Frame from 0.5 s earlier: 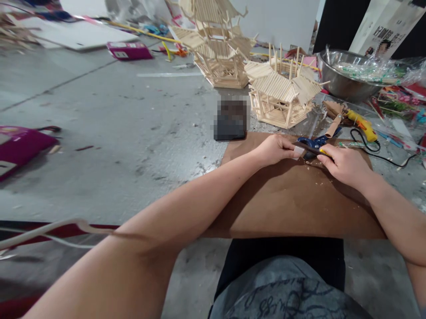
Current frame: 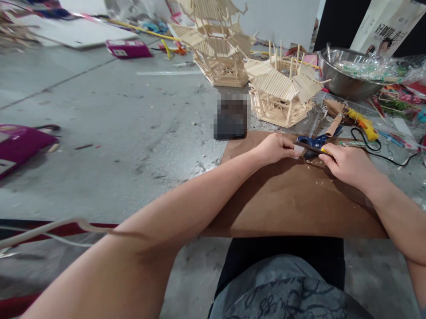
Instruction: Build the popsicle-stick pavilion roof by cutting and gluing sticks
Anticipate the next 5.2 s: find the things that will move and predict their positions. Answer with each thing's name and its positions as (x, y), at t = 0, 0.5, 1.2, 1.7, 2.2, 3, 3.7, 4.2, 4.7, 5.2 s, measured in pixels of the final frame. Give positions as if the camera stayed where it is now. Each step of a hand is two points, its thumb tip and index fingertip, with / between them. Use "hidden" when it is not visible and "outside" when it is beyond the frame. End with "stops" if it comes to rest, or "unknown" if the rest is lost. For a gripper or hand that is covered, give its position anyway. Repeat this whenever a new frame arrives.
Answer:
yellow-handled utility knife: (322, 152) (322, 152) (323, 152) (322, 152) (321, 153) (310, 149) (310, 149) (310, 149) (309, 153) (308, 153)
right hand: (322, 156)/(324, 156) (322, 157)/(324, 157) (322, 157)/(325, 157) (322, 157)/(324, 157) (322, 157)/(320, 154) (312, 153)/(316, 154) (312, 154)/(315, 153) (312, 154)/(316, 154) (314, 159)/(312, 157) (311, 157)/(313, 158)

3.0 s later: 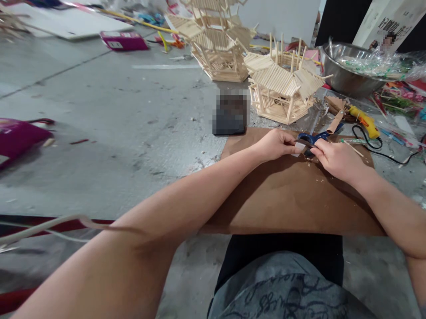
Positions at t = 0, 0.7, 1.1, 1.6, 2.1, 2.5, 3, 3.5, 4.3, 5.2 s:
yellow-handled utility knife: (311, 146) (311, 146) (311, 147) (310, 151) (309, 151) (309, 151) (310, 151) (325, 140) (328, 153) (313, 154)
small pale wooden stick piece: (300, 148) (299, 148) (300, 150) (302, 152) (300, 152) (300, 152) (300, 152) (303, 139) (305, 146) (304, 157)
right hand: (313, 151)/(317, 152) (312, 151)/(315, 151) (312, 151)/(317, 152) (314, 157)/(313, 154) (312, 155)/(313, 156) (313, 155)/(313, 155) (317, 153)/(315, 151) (329, 146)/(324, 144) (320, 155)/(317, 154) (317, 159)/(317, 161)

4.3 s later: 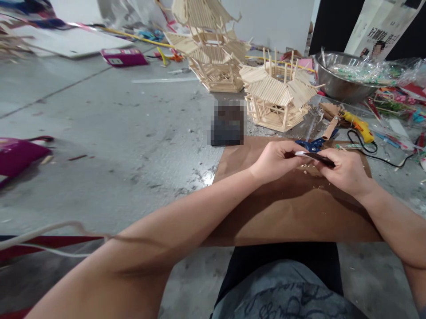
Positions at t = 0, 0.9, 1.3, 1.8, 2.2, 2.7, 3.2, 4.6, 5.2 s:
yellow-handled utility knife: (324, 159) (309, 161) (308, 162) (308, 161) (307, 159) stops
small pale wooden stick piece: (300, 154) (300, 164) (301, 166) (301, 166) (300, 165) (301, 165) (299, 164) (299, 164) (299, 161)
left hand: (307, 159)/(310, 158) (302, 171)/(292, 171) (302, 171)/(292, 172) (301, 171)/(292, 172) (301, 171)/(294, 172) stops
right hand: (316, 162)/(313, 161) (313, 166)/(314, 167) (314, 167)/(315, 167) (312, 168)/(315, 169) (311, 168)/(313, 169) (312, 169)/(315, 170) (309, 168)/(313, 169) stops

